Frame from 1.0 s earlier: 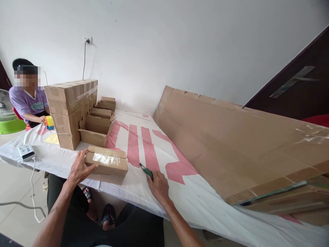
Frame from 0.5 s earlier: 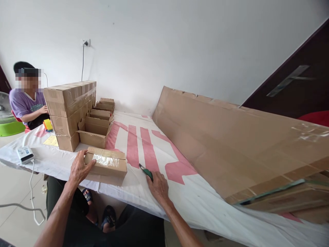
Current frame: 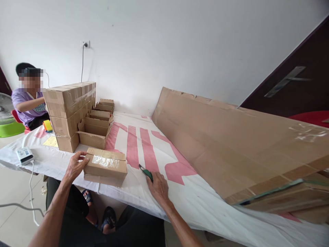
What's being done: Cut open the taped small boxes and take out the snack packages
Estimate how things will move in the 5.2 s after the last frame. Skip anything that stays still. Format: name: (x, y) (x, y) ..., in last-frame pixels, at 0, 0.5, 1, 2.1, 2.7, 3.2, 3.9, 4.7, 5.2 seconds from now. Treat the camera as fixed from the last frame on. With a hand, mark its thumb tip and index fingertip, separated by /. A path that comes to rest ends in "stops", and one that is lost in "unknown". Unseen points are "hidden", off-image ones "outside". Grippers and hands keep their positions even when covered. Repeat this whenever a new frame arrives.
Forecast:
small cardboard box with clear tape: (105, 166) (106, 167) (106, 168) (108, 168) (108, 168) (108, 168) (108, 171) stops
green utility knife: (147, 174) (147, 174) (147, 174) (147, 174) (147, 174) (147, 174) (150, 175) (133, 162) (115, 161)
left hand: (90, 157)/(88, 155) (91, 160)/(86, 160) (88, 159)/(88, 161) (90, 163)/(90, 163) (92, 160)/(94, 162) (92, 159)/(94, 160) (93, 161)/(95, 157) (92, 163)/(93, 159) (92, 166)/(94, 163)
right hand: (149, 176)/(149, 175) (149, 176)/(149, 175) (127, 170)/(125, 157) (125, 173)/(128, 159) (124, 173)/(129, 159) (124, 173)/(127, 161) (152, 181)/(152, 178) (131, 168)/(128, 165) (122, 162)/(119, 163)

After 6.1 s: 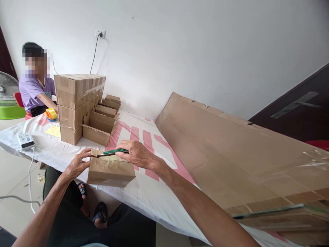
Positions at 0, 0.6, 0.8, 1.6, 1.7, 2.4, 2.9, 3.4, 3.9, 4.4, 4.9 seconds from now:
small cardboard box with clear tape: (111, 169) (111, 170) (110, 169) (110, 167) (111, 168) (111, 165) (109, 163) (111, 163) (110, 164) (113, 171) (112, 169)
green utility knife: (115, 152) (114, 151) (114, 150) (127, 154) (133, 156) (150, 177) (170, 190) stops
left hand: (96, 161)/(98, 158) (96, 161)/(98, 158) (96, 160)/(98, 158) (94, 160)/(96, 155) (94, 160)/(96, 154) (96, 173)/(97, 147) (101, 161)/(99, 149) (91, 150)/(90, 139) (97, 162)/(91, 150) (99, 168)/(94, 147) (100, 170)/(95, 147)
right hand: (118, 152)/(116, 156) (117, 151)/(115, 155) (117, 150)/(116, 155) (127, 154)/(132, 158) (134, 155)/(140, 160) (149, 180)/(147, 175) (123, 164)/(124, 151) (143, 164)/(142, 154) (134, 166)/(132, 159) (137, 175)/(137, 167) (137, 174)/(137, 166)

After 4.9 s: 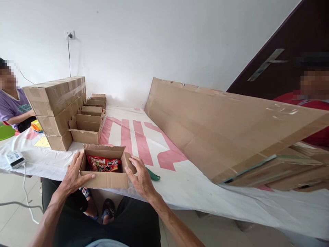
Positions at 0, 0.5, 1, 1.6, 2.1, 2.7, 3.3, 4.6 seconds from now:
small cardboard box with clear tape: (104, 168) (104, 172) (106, 166) (106, 167) (106, 167) (115, 168) stops
red snack package: (104, 165) (104, 165) (99, 162) (98, 163) (100, 160) (119, 151) (118, 142) (118, 142)
left hand: (92, 172)/(84, 151) (92, 178)/(88, 163) (94, 170)/(89, 156) (96, 172)/(89, 155) (95, 172)/(89, 153) (102, 164)/(95, 149) (107, 140)/(106, 138) (103, 140)/(105, 140)
right hand: (127, 167)/(127, 159) (123, 168)/(121, 165) (113, 166)/(112, 161) (113, 164)/(112, 164) (113, 158)/(111, 159) (135, 145)/(132, 144) (131, 135)/(134, 122) (127, 127)/(132, 131)

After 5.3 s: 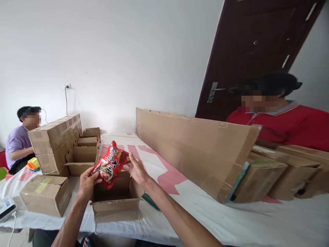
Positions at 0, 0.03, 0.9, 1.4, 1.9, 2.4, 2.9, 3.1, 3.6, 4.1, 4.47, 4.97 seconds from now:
red snack package: (110, 165) (110, 162) (110, 159) (107, 160) (109, 162) (108, 156) (109, 155) (108, 155) (108, 155) (108, 155) (109, 155) (85, 137)
left hand: (102, 171)/(99, 167) (102, 170)/(98, 167) (105, 167)/(105, 165) (102, 162)/(99, 165) (103, 165)/(106, 168) (100, 162)/(103, 162) (105, 173)/(105, 172) (105, 173)/(104, 172) (105, 173)/(105, 170) (105, 173)/(104, 171) (105, 174)/(104, 171) (89, 152)/(83, 146)
right hand: (128, 153)/(121, 156) (126, 154)/(119, 156) (116, 163)/(113, 161) (113, 166)/(110, 161) (115, 157)/(113, 155) (114, 164)/(111, 161) (115, 162)/(114, 161) (114, 162)/(113, 160) (115, 161)/(112, 159) (114, 162)/(113, 159) (115, 163)/(114, 160) (106, 159)/(104, 151)

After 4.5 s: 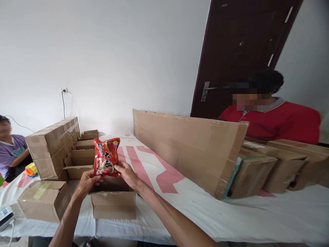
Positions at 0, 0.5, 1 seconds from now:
red snack package: (107, 158) (82, 141) (78, 165)
left hand: (104, 177)/(103, 174) (86, 155)/(81, 150) (82, 176)/(78, 172)
right hand: (113, 165)/(112, 162) (104, 161)/(102, 154) (128, 180)/(132, 183)

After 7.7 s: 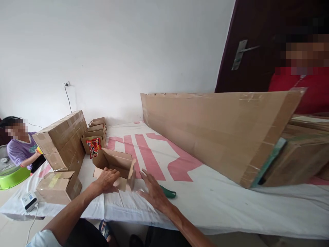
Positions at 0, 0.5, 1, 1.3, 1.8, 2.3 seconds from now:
small cardboard box with clear tape: (115, 169) (91, 151) (92, 151) (91, 155) stops
small cardboard box with yellowish tape: (59, 187) (59, 187) (59, 187) (59, 187) (62, 191) (76, 193)
left hand: (116, 192)/(117, 180) (95, 162)/(95, 156) (94, 163)/(96, 150) (91, 171)/(94, 163) (49, 181)/(47, 179) (63, 186)/(60, 183)
right hand: (140, 189)/(139, 173) (160, 191)/(159, 184) (160, 191)/(159, 184) (158, 190)/(156, 186) (160, 192)/(157, 188) (160, 192)/(158, 188)

